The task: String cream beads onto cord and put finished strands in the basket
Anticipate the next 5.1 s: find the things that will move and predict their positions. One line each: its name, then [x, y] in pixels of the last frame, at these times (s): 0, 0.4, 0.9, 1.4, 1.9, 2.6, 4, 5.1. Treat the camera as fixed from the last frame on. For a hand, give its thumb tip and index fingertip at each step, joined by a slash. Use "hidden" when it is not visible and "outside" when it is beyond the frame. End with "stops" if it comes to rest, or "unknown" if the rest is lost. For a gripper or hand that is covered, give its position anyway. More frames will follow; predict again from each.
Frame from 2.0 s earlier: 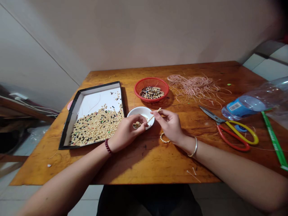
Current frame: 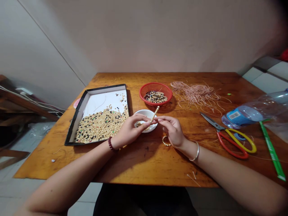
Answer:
needle and cord threaded with cream beads: [155, 114] [152, 111] [153, 111] [156, 115] [158, 117] [159, 117] [160, 123] [159, 123]
left hand: [152, 123]/[153, 124] [150, 120]/[149, 123] [150, 121]/[150, 122] [152, 122]/[151, 123] [152, 125]/[152, 125] [153, 126]/[152, 126] [154, 128]/[153, 131] [153, 126]/[152, 131]
right hand: [158, 120]/[153, 119] [158, 117]/[153, 121] [161, 114]/[160, 121] [166, 109]/[163, 108] [166, 111]/[163, 109] [169, 108]/[161, 109] [168, 111]/[159, 111] [166, 112]/[158, 113]

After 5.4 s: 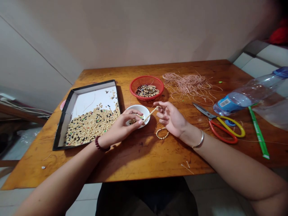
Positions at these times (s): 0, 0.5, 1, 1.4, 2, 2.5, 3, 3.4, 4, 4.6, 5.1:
needle and cord threaded with cream beads: [151, 113] [150, 113] [146, 111] [146, 111] [146, 111] [148, 112] [146, 110] [146, 111] [148, 113] stops
left hand: [144, 123]/[143, 126] [143, 121]/[143, 122] [139, 116]/[138, 116] [137, 117]/[138, 114] [138, 117]/[137, 116] [140, 119]/[141, 115] [137, 115]/[138, 114] [137, 118]/[137, 116] [140, 121]/[138, 120] stops
right hand: [160, 103]/[154, 104] [156, 104]/[156, 106] [155, 104]/[156, 108] [154, 106]/[156, 110] [154, 106]/[157, 110] [155, 105]/[160, 110] [154, 106]/[159, 111] [154, 105]/[159, 111] [154, 105]/[156, 110] [154, 104]/[156, 109] [162, 100]/[154, 104]

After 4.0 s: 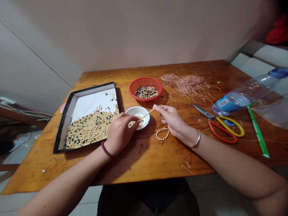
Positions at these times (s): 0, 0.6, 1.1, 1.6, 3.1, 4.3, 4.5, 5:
needle and cord threaded with cream beads: [147, 114] [147, 114] [148, 113] [149, 116] [149, 113] [138, 115] stops
left hand: [140, 122]/[138, 122] [140, 122]/[140, 121] [140, 120]/[139, 120] [139, 122]/[140, 122] [137, 120]/[137, 120] [129, 111]/[129, 115] [128, 111]/[128, 114] [131, 110]/[131, 111]
right hand: [153, 106]/[156, 111] [153, 106]/[155, 111] [162, 102]/[154, 105] [156, 106]/[148, 108] [164, 101]/[161, 105] [148, 117]/[147, 119] stops

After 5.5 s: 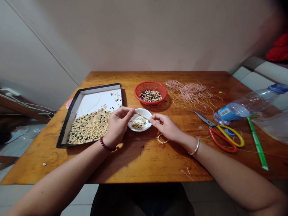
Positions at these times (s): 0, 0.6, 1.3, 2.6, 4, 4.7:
left hand: [136, 110]/[135, 112] [135, 109]/[135, 110] [134, 110]/[133, 112] [134, 111]/[132, 112] [138, 114]/[137, 114] [144, 119]/[142, 119]

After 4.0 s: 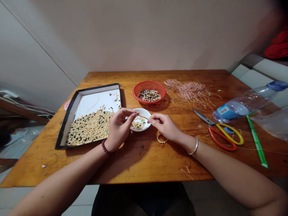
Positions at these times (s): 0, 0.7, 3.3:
drink cup in a clear plastic bag: [274, 124] [274, 124] outside
left hand: [137, 114]/[135, 114] [143, 120]/[141, 119] [143, 117]/[139, 117]
right hand: [149, 120]/[149, 125] [148, 120]/[149, 125] outside

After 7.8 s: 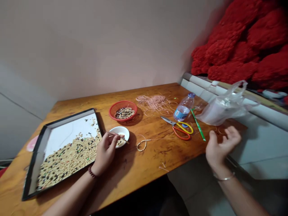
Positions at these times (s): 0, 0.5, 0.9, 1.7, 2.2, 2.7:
needle and cord threaded with cream beads: [120, 138] [116, 136] [115, 139] [118, 137] [117, 138] [114, 138]
left hand: [119, 135]/[118, 136] [116, 138]/[116, 138] [116, 139]/[118, 138] [111, 138]/[113, 138] [117, 141]/[119, 141] [114, 140]/[115, 140]
right hand: [210, 129]/[227, 124] [119, 129]/[119, 133] [118, 134]/[117, 139] [124, 133]/[126, 141] [123, 132]/[121, 134] [117, 140]/[118, 141]

